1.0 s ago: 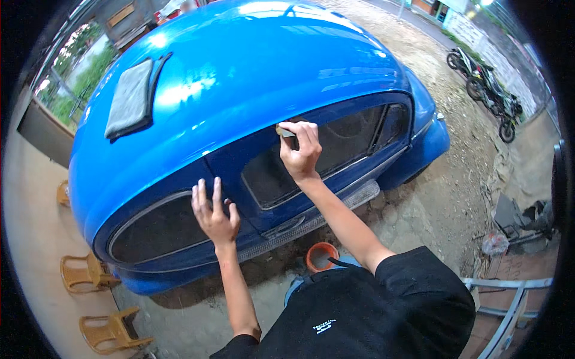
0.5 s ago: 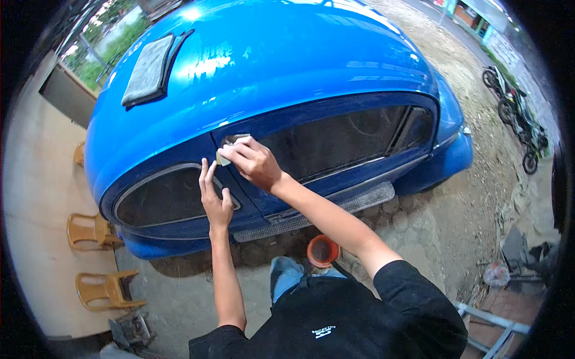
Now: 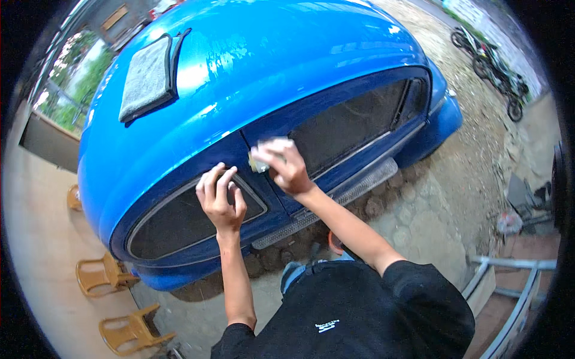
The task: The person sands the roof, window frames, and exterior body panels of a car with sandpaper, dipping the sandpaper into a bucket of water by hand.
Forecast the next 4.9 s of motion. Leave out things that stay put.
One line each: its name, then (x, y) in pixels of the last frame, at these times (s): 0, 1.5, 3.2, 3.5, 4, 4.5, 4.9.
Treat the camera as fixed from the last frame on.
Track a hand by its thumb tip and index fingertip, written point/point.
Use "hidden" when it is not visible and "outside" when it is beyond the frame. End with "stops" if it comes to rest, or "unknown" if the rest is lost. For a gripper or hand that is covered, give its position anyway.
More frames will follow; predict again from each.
folded piece of sandpaper: (258, 162) (282, 202) (284, 213) (320, 195) (291, 202) (314, 191) (308, 198)
left hand: (231, 186)/(233, 170) (208, 172)/(206, 156) (210, 172)/(203, 155) (211, 172)/(204, 154) (214, 174)/(204, 155) (211, 172)/(203, 155) (209, 172)/(204, 156)
right hand: (269, 155)/(256, 146) (281, 213)/(276, 200) (289, 219)/(283, 209) (319, 197)/(318, 197) (295, 198)/(298, 200) (317, 185)/(314, 187) (314, 195)/(321, 192)

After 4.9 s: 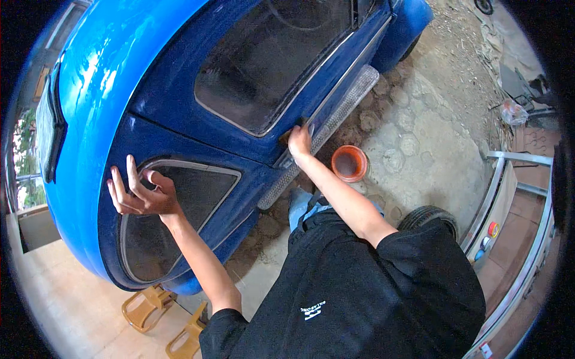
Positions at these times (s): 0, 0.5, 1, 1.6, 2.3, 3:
folded piece of sandpaper: (287, 136) (259, 164) (246, 151) (309, 109) (289, 124) (287, 119)
left hand: (142, 171)/(129, 156) (141, 171)/(129, 157) (140, 171)/(129, 157) (143, 171)/(129, 158) (153, 174)/(142, 163) (171, 173)/(166, 158)
right hand: (292, 130)/(299, 124) (265, 150)/(267, 146) (254, 143)/(254, 138) (303, 119)/(311, 114) (293, 141)/(296, 117) (287, 117)/(310, 112)

